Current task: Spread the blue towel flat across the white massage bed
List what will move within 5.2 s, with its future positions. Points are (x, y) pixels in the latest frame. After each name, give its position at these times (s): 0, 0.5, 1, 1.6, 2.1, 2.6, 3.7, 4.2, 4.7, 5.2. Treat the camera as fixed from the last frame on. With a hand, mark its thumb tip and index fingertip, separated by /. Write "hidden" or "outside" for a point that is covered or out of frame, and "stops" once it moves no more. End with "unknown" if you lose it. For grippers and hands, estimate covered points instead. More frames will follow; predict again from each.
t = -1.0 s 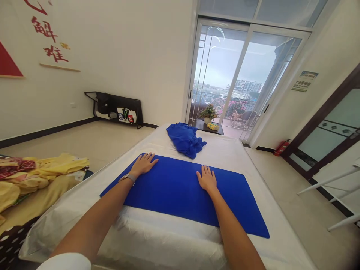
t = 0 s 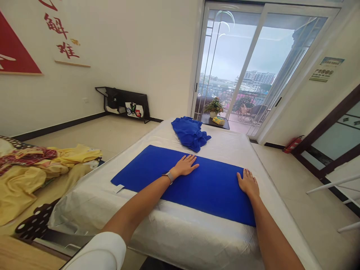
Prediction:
blue rectangular towel: (190, 181) (189, 180) (182, 178) (189, 181) (190, 181) (192, 181) (185, 178) (190, 180) (191, 179) (185, 179)
left hand: (198, 165)/(196, 158) (157, 151)/(155, 146) (157, 151)/(155, 145) (155, 153)/(155, 147) (171, 159)/(173, 153) (166, 170)/(166, 160) (140, 168)/(141, 159) (178, 183)/(181, 170) (146, 177)/(147, 166) (137, 174)/(135, 163)
right hand: (238, 173)/(245, 169) (238, 173)/(245, 169) (198, 164)/(202, 158) (237, 173)/(243, 170) (238, 173)/(244, 170) (238, 173)/(244, 170) (220, 194)/(228, 185) (242, 202)/(252, 194) (243, 203)/(252, 194) (222, 190)/(230, 182)

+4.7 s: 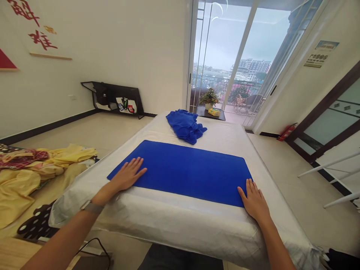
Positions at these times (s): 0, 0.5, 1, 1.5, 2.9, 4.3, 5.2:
left hand: (144, 171)/(144, 161) (135, 168)/(132, 159) (133, 170)/(134, 160) unknown
right hand: (239, 188)/(248, 181) (219, 178)/(226, 170) (204, 174)/(210, 166) (240, 180)/(247, 174) (193, 159)/(198, 153) (235, 162)/(241, 158) (224, 157)/(229, 154)

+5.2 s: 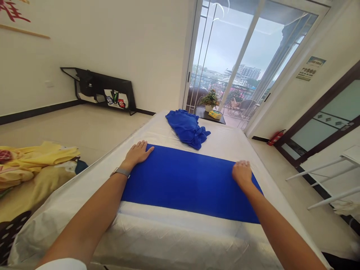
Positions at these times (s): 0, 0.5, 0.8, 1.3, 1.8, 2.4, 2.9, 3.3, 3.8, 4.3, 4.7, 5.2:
left hand: (153, 148)/(146, 141) (152, 148)/(146, 142) (152, 148)/(145, 142) (154, 148)/(151, 139) (197, 162)/(195, 154) (151, 150)/(149, 143) unknown
right hand: (232, 166)/(236, 161) (201, 162)/(206, 156) (233, 169)/(237, 163) (238, 169)/(243, 165) (238, 169)/(243, 165) (239, 170)/(244, 165) (199, 164)/(202, 157) (217, 164)/(221, 159) (240, 170)/(245, 166) (240, 170)/(245, 166) (242, 170)/(246, 166) (190, 176)/(197, 166)

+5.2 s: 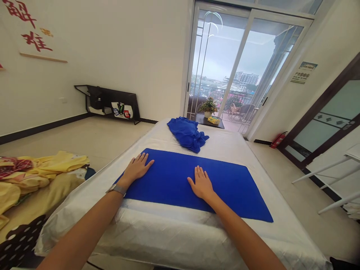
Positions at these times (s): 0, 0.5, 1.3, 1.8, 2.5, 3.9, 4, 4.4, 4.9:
left hand: (152, 162)/(147, 154) (151, 161)/(148, 153) (155, 177)/(151, 166) (143, 177)/(139, 166) (137, 179)/(140, 171) (143, 181)/(136, 169) (143, 181)/(136, 169) (141, 182)/(135, 169) (154, 177)/(148, 167)
right hand: (189, 176)/(197, 167) (240, 184)/(248, 178) (242, 184)/(249, 179) (203, 183)/(208, 174) (242, 198)/(249, 188) (220, 187)/(223, 179) (208, 183)/(212, 176) (209, 181)/(214, 172) unknown

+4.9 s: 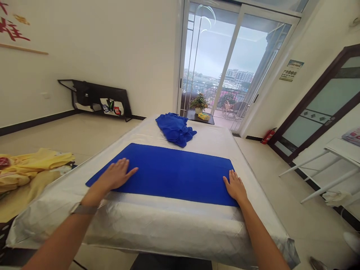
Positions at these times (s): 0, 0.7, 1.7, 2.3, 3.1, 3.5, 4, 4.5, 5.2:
left hand: (137, 170)/(132, 162) (142, 163)/(139, 155) (129, 162)/(125, 154) unknown

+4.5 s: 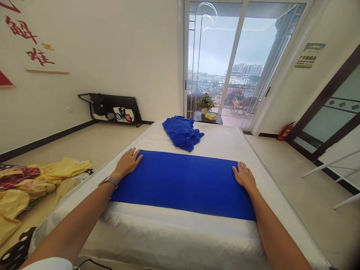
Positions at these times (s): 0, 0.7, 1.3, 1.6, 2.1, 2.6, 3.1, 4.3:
left hand: (142, 156)/(140, 150) (177, 161)/(176, 154) (145, 155)/(142, 149) (145, 155)/(142, 149) (143, 155)/(141, 150) (160, 155)/(160, 150) (177, 160)/(175, 154) (149, 155)/(146, 149)
right hand: (233, 167)/(239, 162) (234, 167)/(240, 163) (220, 165)/(223, 158) (180, 164)/(186, 157) (225, 166)/(231, 161) (233, 168)/(239, 163) (234, 168)/(240, 163) (206, 165)/(211, 159)

